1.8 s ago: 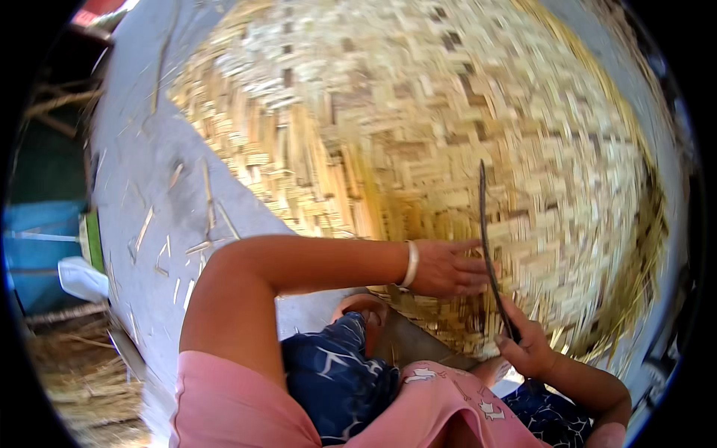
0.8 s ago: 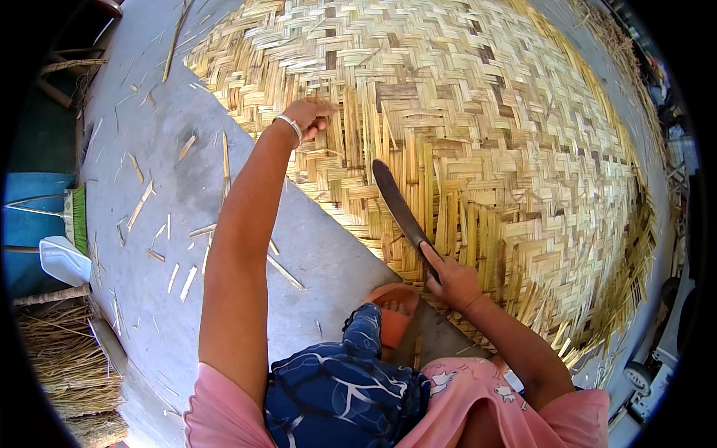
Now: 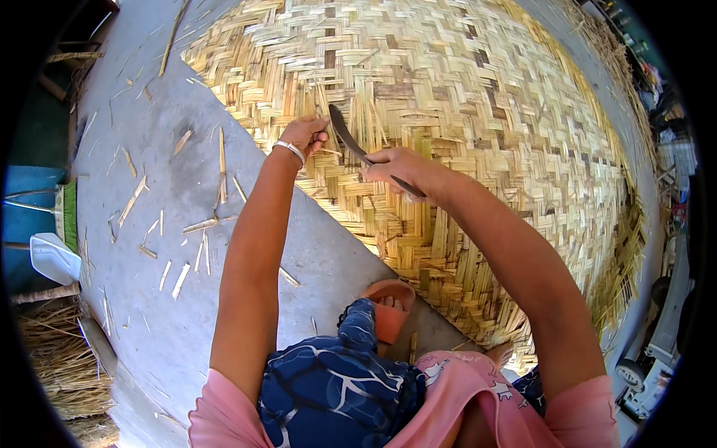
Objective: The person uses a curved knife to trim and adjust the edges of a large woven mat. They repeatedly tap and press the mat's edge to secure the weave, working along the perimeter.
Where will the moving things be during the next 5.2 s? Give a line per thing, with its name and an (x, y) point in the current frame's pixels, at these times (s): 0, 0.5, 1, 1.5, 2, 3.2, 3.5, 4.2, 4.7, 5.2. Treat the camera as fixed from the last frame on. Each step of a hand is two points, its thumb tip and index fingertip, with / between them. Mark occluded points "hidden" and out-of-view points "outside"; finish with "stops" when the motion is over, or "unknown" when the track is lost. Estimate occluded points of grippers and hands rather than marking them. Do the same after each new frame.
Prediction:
curved dark knife: (355, 148) (357, 148) (349, 138) (350, 139) (353, 136) (368, 167) (376, 158) (368, 147) stops
left hand: (326, 116)/(326, 123) (327, 109)/(326, 122) (334, 106)/(326, 123) (331, 126)/(327, 135) (341, 128)/(319, 139) (346, 131)/(341, 139) (344, 129)/(335, 137) (354, 120)/(345, 132) (347, 125)/(338, 132) (352, 133)/(333, 137)
right hand: (360, 174)/(363, 165) (370, 177)/(376, 182) (356, 164)/(356, 160) (359, 169)/(357, 151) (360, 165)/(360, 149) (388, 208)/(380, 187) (395, 190)/(387, 180) (378, 180)/(377, 173) (374, 181)/(375, 170) (378, 179)/(376, 165)

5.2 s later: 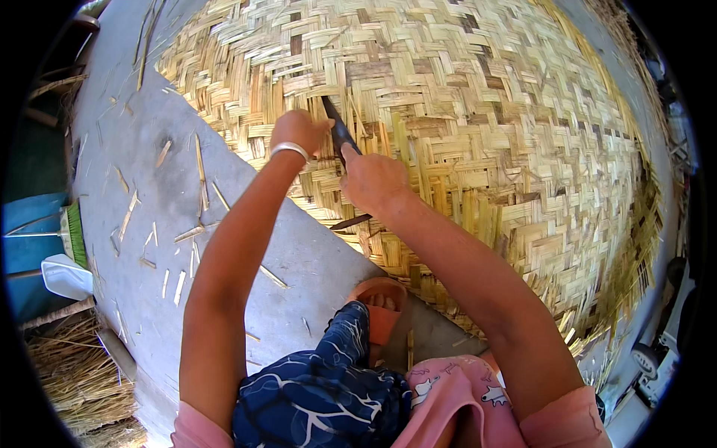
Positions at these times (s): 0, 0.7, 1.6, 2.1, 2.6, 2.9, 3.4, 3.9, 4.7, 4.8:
curved dark knife: (342, 133) (347, 164) (348, 156) (363, 235) (360, 181) (359, 162) (357, 160) (358, 148) (365, 244) (363, 234)
left hand: (328, 121)/(308, 128) (307, 106)/(310, 121) (318, 116)/(301, 122) (338, 122)/(341, 125) (331, 137)/(329, 142) (326, 128)/(325, 135) (330, 121)/(326, 131) (341, 129)/(323, 137) (357, 142)/(353, 145) (352, 142)/(344, 150)
right hand: (356, 171)/(354, 154) (374, 218)/(383, 199) (373, 213)/(379, 196) (430, 321)/(404, 266) (388, 236)/(383, 206) (382, 202)/(381, 187) (371, 204)/(377, 192) (369, 195)/(373, 175) (428, 324)/(405, 275) (418, 308)/(395, 262)

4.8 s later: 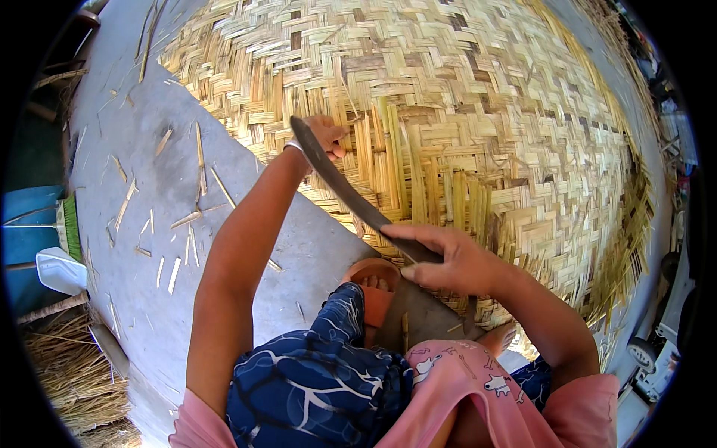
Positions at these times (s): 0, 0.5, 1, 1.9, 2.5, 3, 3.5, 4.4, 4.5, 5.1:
curved dark knife: (357, 204) (367, 157) (364, 146) (409, 233) (387, 236) (397, 165) (405, 162) (387, 196) (389, 188) (378, 173)
left hand: (346, 129)/(339, 137) (340, 120)/(338, 129) (344, 123)/(339, 133) (346, 125)/(329, 124) (362, 127)/(352, 136) (360, 115)/(350, 114) (366, 184)/(366, 188) (354, 148)/(354, 153) (353, 147)/(354, 152) (358, 142)/(348, 161)
right hand: (411, 275)/(388, 233) (389, 200)/(388, 179) (374, 186)/(378, 165) (459, 302)/(446, 267) (451, 304)/(430, 262) (441, 206)/(427, 178) (438, 208)/(429, 173) (425, 236)/(409, 221) (420, 225)/(411, 210) (386, 213)/(388, 188)

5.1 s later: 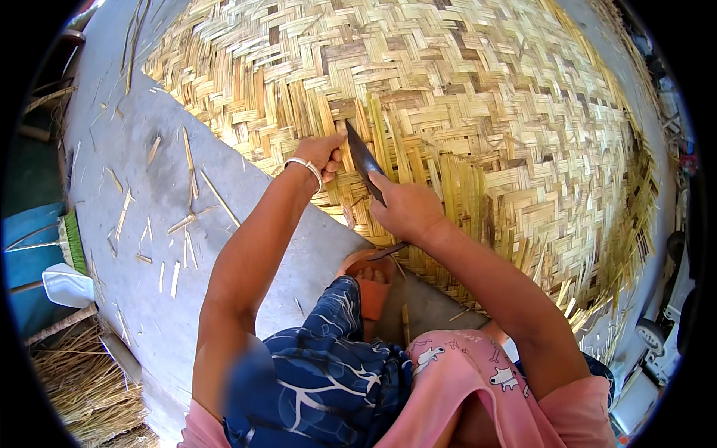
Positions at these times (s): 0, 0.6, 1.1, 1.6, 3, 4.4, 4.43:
curved dark knife: (365, 162) (367, 161) (419, 233) (418, 235) (390, 184) (379, 164) (379, 164)
left hand: (343, 131)/(335, 151) (345, 133)/(319, 142) (347, 129)/(341, 140) (354, 140)/(338, 135) (348, 146)/(344, 155) (349, 125)/(348, 139) (346, 125)/(346, 140)
right hand: (376, 202)/(377, 177) (382, 207)/(379, 179) (474, 287)/(456, 255) (471, 282)/(453, 254) (424, 231)/(419, 209) (391, 209)/(390, 179) (391, 209)/(390, 179)

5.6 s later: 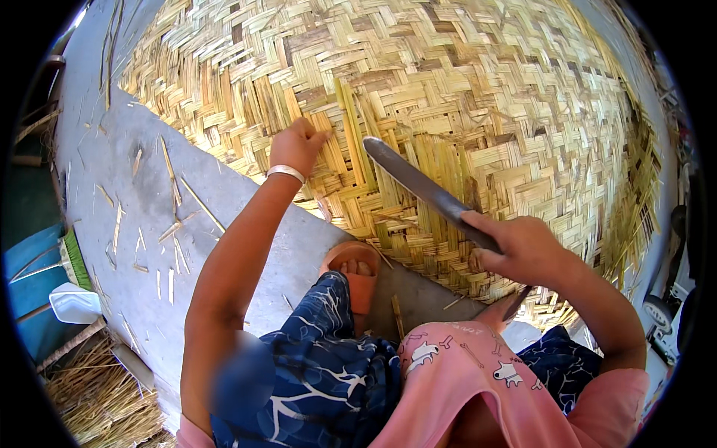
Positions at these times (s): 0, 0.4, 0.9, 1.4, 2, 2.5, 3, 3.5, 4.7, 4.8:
curved dark knife: (429, 192) (410, 166) (381, 186) (378, 172) (366, 160) (372, 160) (465, 179) (450, 184) (410, 178) (406, 171)
left hand: (326, 130)/(310, 138) (350, 129)/(347, 127) (345, 135)/(339, 145) (340, 130)/(338, 142) (347, 146)/(346, 157) (354, 158)/(328, 163) (359, 144)/(355, 144) (389, 153)/(386, 144) (352, 107)/(345, 109) (348, 112)/(340, 114)
right hand: (484, 251)/(468, 213) (460, 243)/(444, 197) (435, 252)/(420, 215) (407, 219)/(404, 192) (383, 204)/(381, 169) (395, 205)/(388, 172) (500, 256)/(496, 209) (490, 257)/(485, 210) (483, 209)/(455, 184) (476, 200)/(452, 174)

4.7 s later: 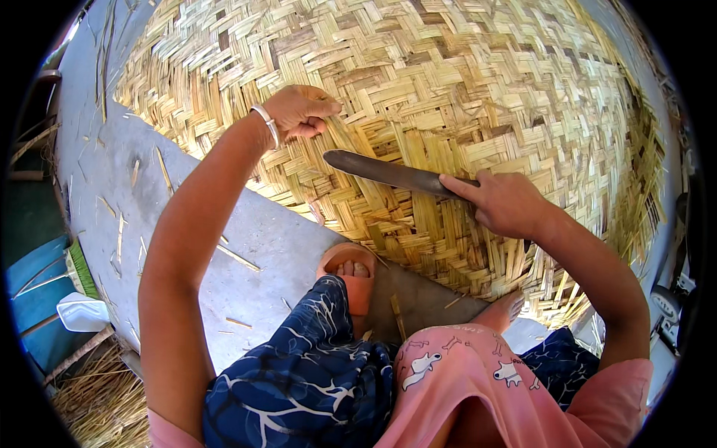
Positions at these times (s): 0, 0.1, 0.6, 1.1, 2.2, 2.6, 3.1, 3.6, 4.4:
curved dark knife: (402, 176) (398, 169) (393, 150) (402, 136) (400, 190) (383, 178) (385, 177) (384, 176) (432, 203)
left hand: (339, 106)/(333, 109) (335, 113)/(328, 115) (324, 125)/(320, 126) (364, 221)/(368, 207) (356, 161)/(353, 179) (363, 169)/(360, 185) (365, 169)/(364, 184) (370, 176)/(345, 186) (389, 165)/(384, 160)
right hand: (479, 206)/(449, 180) (472, 196)/(445, 171) (445, 177)/(434, 153) (460, 176)/(443, 143) (438, 242)/(427, 210) (399, 224)/(393, 189) (404, 222)/(395, 188) (405, 223)/(396, 189) (482, 276)/(466, 231)

